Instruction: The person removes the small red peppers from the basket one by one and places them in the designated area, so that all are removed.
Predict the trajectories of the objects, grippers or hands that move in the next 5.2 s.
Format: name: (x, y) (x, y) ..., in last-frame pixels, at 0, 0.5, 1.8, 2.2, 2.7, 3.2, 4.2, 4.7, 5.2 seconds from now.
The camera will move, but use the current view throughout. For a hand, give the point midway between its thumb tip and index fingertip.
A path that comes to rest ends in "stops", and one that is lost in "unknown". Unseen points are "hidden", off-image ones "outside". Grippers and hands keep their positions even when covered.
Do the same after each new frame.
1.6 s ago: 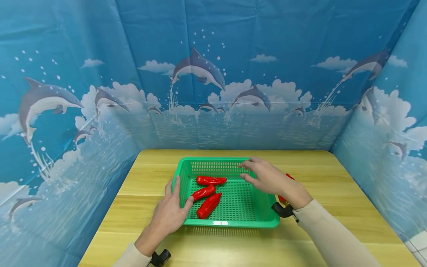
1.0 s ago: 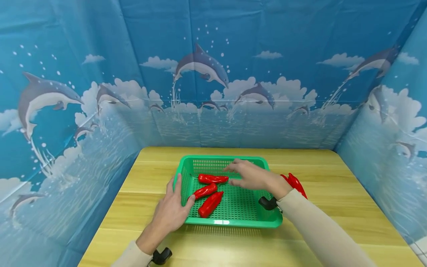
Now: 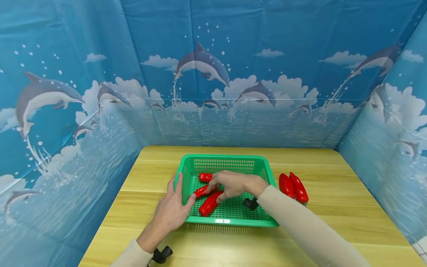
red pepper: (211, 204) (211, 204) (212, 204) (213, 204) (213, 203) (213, 202) (215, 198) (217, 196) (219, 193)
right hand: (219, 198) (220, 201) (225, 201) (225, 201) (226, 200) (225, 199) (227, 196) (229, 194) (232, 191)

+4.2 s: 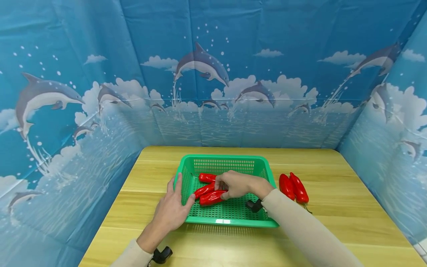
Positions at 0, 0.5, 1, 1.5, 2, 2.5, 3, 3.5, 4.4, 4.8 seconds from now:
red pepper: (214, 198) (217, 196) (219, 193) (225, 190) (232, 187) (236, 187) (240, 186) (243, 186) (251, 180) (253, 177)
right hand: (226, 195) (228, 194) (231, 190) (236, 187) (240, 184) (244, 183) (249, 183) (253, 181) (259, 176) (260, 170)

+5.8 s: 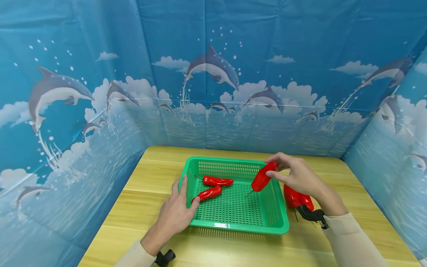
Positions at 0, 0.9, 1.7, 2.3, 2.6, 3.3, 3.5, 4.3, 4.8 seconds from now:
red pepper: (264, 177) (274, 171) (292, 168) (301, 172) (304, 174) (311, 180) (312, 182) (318, 188) (320, 192)
right hand: (273, 168) (284, 162) (297, 153) (302, 154) (305, 156) (310, 163) (311, 166) (318, 175) (321, 180)

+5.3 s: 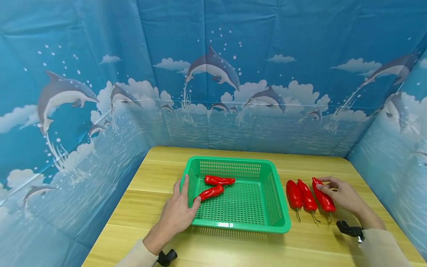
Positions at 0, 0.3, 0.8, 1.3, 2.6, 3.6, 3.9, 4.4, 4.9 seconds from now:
red pepper: (323, 196) (321, 195) (319, 195) (317, 196) (312, 197) stops
right hand: (324, 182) (323, 184) (322, 185) (323, 186) (324, 180) (309, 176) (302, 176) (291, 175) (283, 175)

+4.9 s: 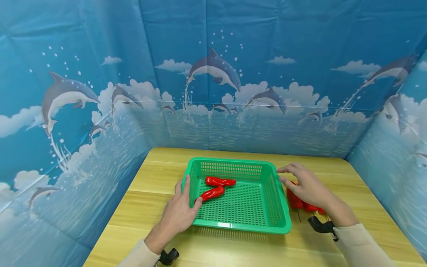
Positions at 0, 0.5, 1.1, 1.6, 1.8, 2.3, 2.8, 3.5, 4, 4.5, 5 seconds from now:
right hand: (284, 176) (276, 176) (268, 176) (260, 177) (257, 177) (250, 179) (244, 181) (234, 187) (226, 191) (223, 193) (221, 197)

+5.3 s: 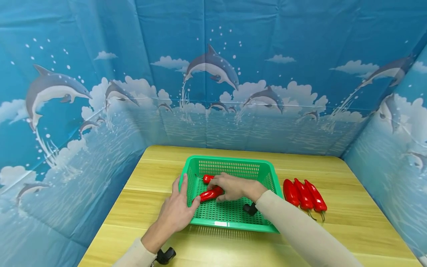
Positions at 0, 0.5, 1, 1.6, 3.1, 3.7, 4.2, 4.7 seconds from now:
red pepper: (211, 194) (211, 198) (211, 198) (212, 199) (217, 189) (225, 185) (229, 184) (235, 185)
right hand: (219, 197) (221, 200) (220, 199) (221, 200) (228, 192) (234, 188) (237, 186) (242, 186)

